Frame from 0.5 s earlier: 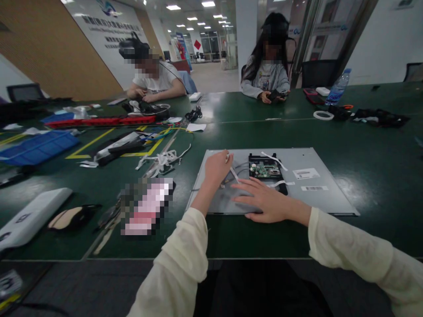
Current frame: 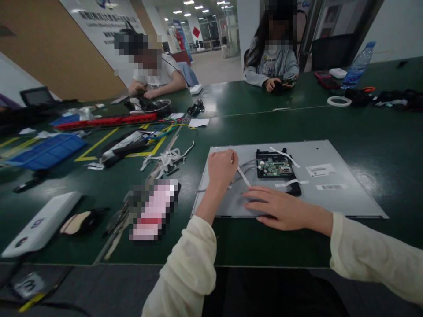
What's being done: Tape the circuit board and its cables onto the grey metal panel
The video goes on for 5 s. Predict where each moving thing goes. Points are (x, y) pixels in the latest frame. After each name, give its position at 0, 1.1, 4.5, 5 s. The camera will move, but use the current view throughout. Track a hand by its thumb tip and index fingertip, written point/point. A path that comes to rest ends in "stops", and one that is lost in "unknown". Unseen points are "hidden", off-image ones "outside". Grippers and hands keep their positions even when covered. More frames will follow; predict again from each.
grey metal panel: (280, 178) (321, 170) (413, 161) (413, 161)
white tape strip: (243, 175) (230, 177) stops
left hand: (234, 153)/(234, 159) (234, 157)/(233, 164) (237, 160)/(238, 166) (239, 161)/(240, 166)
right hand: (261, 221)/(246, 210) (275, 177)/(268, 162) unknown

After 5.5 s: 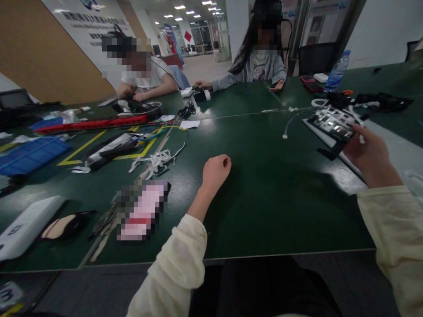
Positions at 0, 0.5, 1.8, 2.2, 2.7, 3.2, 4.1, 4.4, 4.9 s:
circuit board in black bracket with cables: (334, 126) (271, 175) (261, 181) (261, 181) (261, 182) (262, 180) (261, 175) (260, 173) hidden
white tape strip: hidden (365, 154) (365, 154) (370, 157) (364, 147) (355, 134) (230, 172) (236, 178) (249, 176)
left hand: (228, 160)/(230, 163) (232, 154)/(233, 148) (262, 177)/(259, 164) (261, 177)/(257, 164) (261, 175)/(257, 164) (260, 175)/(257, 164) (253, 182)/(256, 167) (254, 176)/(258, 165) (257, 183)/(258, 164)
right hand: (354, 130)/(355, 132) (281, 165)/(278, 161) (362, 142)/(371, 136) (373, 153)/(376, 151) unknown

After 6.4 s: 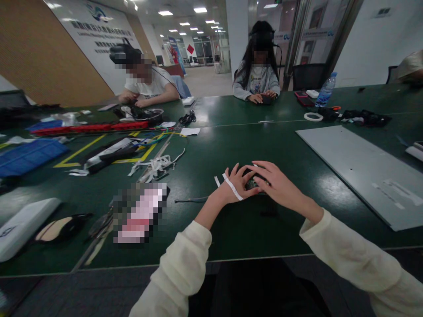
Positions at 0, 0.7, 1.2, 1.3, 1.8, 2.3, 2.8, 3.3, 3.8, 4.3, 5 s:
grey metal panel: (361, 167) (361, 167) (359, 166) (358, 166) (330, 171) (294, 180) (277, 182) stops
circuit board in black bracket with cables: (255, 186) (257, 187) (255, 184) (254, 181) (254, 174) (254, 158) (270, 168) (266, 173) (265, 180) stops
white tape strip: (232, 187) (232, 187) (228, 184) (227, 184) (223, 181) (213, 166) (246, 173) (233, 171) (199, 193) (216, 209) (213, 192)
white tape strip: (259, 166) (280, 169) stops
left hand: (258, 191)/(256, 172) (260, 201)/(256, 169) (258, 195)/(253, 161) (258, 193)/(252, 159) (259, 188)/(249, 149) (258, 174)/(249, 123) (276, 183)/(267, 149) (260, 170)/(252, 148) (232, 193)/(225, 171) (236, 199)/(229, 197) (220, 193)/(224, 194)
right hand: (257, 180)/(247, 168) (328, 164)/(336, 160) (325, 166)/(332, 160) (323, 167)/(329, 161) (298, 186)/(298, 168) (281, 208)/(270, 188) (307, 169)/(300, 168) (298, 177)/(297, 166) (296, 179)/(294, 167) stops

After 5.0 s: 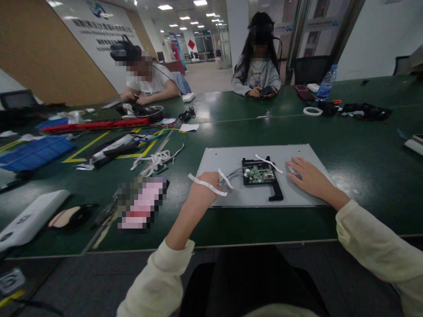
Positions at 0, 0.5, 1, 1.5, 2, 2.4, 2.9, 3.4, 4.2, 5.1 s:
circuit board in black bracket with cables: (259, 174) (259, 174) (261, 173) (262, 171) (261, 166) stops
white tape strip: (208, 185) (207, 185) (235, 175) (248, 176) (250, 173) (249, 171) (255, 163) (254, 163) (253, 161) (254, 165)
white tape strip: (269, 163) (269, 163) (269, 163) (269, 163) (269, 163) (261, 151) (270, 154) (268, 153) (273, 157) (265, 153)
left hand: (215, 185)/(218, 187) (217, 183)/(219, 184) (251, 168)/(251, 160) (261, 166)/(263, 159) (260, 163)/(262, 159) (259, 161)/(260, 158) (265, 154)/(263, 155) (264, 156)/(263, 158) (263, 157)/(263, 156) (267, 158)/(268, 158)
right hand: (289, 176)/(287, 163) (289, 175)/(288, 161) (267, 184)/(261, 161) (267, 179)/(262, 162) (267, 174)/(264, 157) (269, 169)/(265, 156) (280, 163)/(270, 157) (280, 170)/(270, 159) (285, 177)/(278, 167) (278, 168)/(271, 161)

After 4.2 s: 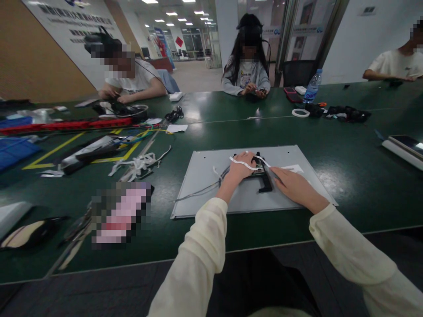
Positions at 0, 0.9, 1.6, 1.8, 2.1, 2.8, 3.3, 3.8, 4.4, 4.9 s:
white tape strip: (244, 164) (245, 168) (244, 168) (242, 168) (210, 164) (197, 172) (195, 179) (204, 204) (204, 202) (204, 200)
white tape strip: (217, 174) (217, 174) (217, 174) (217, 174) (217, 174) (209, 180) (210, 187) (211, 178) (206, 180) (209, 184)
left hand: (254, 160)/(254, 158) (258, 161)/(258, 160) (258, 161)/(259, 159) (257, 160)/(257, 155) (223, 156)/(219, 150) (216, 170)/(217, 167) (215, 170)/(209, 161) (221, 193)/(218, 184) (214, 187)/(216, 185) (217, 185)/(218, 182)
right hand: (276, 180)/(269, 170) (269, 171)/(262, 163) (274, 179)/(267, 169) (276, 177)/(269, 169) (278, 173)/(272, 166) (225, 197)/(220, 185) (230, 189)/(228, 188) (233, 180)/(230, 180) (227, 187)/(228, 189) (227, 188)/(228, 190)

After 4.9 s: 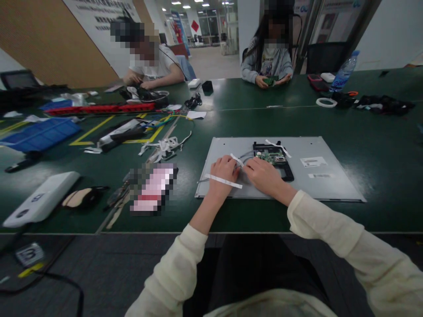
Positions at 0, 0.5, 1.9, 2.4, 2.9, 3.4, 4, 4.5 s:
white tape strip: (223, 180) (222, 176) (225, 170) (225, 164) (260, 165) (287, 165) (284, 167) (281, 168)
left hand: (236, 168)/(236, 165) (235, 165)/(238, 162) (238, 163)/(232, 143) (235, 157)/(234, 137) (259, 145)/(266, 126) (282, 169)/(284, 161) (297, 184)/(288, 168) (295, 186)/(288, 170)
right hand: (247, 171)/(247, 174) (246, 172)/(245, 173) (243, 188)/(240, 177) (245, 193)/(240, 177) (267, 169)/(265, 171) (296, 162)/(296, 168) (291, 166)/(295, 167) (300, 158)/(293, 154)

